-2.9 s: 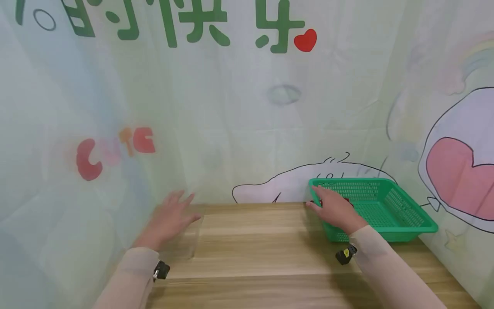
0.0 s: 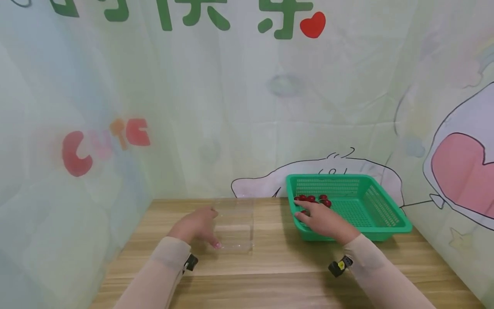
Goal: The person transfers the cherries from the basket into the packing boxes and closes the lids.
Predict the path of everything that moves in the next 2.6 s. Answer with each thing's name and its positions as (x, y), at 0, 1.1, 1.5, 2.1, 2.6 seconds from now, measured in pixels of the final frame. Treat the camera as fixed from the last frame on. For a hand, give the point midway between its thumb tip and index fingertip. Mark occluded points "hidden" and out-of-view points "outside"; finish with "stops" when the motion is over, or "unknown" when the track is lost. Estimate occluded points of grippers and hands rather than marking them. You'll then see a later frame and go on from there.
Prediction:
red cherry: (327, 203) (327, 203) (327, 204) (328, 204) (326, 193)
right hand: (284, 208) (310, 194) (316, 205) (317, 206) (316, 193)

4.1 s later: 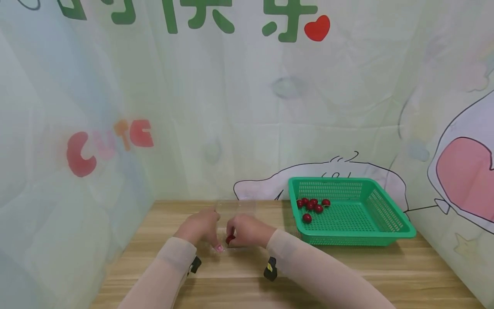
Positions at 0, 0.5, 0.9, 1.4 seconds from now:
right hand: (221, 240) (221, 239) (236, 216) (272, 190)

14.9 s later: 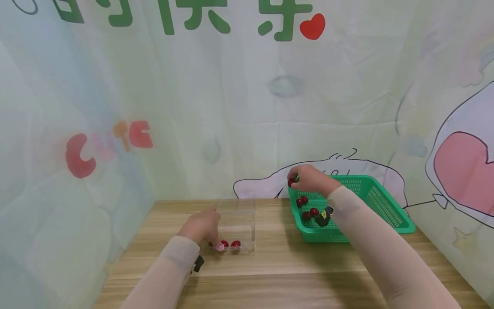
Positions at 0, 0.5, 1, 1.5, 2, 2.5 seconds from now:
red cherry: (291, 183) (266, 197) (244, 230) (241, 240) (247, 240) (247, 240)
right hand: (281, 183) (256, 199) (234, 230) (231, 238) (237, 220) (269, 192)

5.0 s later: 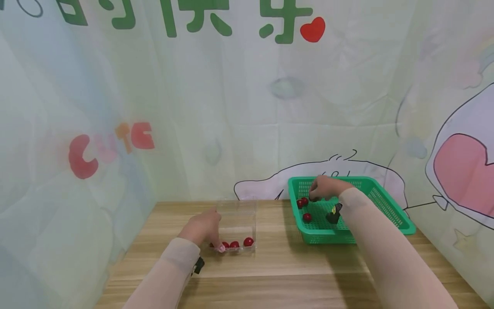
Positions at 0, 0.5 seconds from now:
red cherry: (313, 197) (293, 185)
right hand: (300, 198) (279, 186)

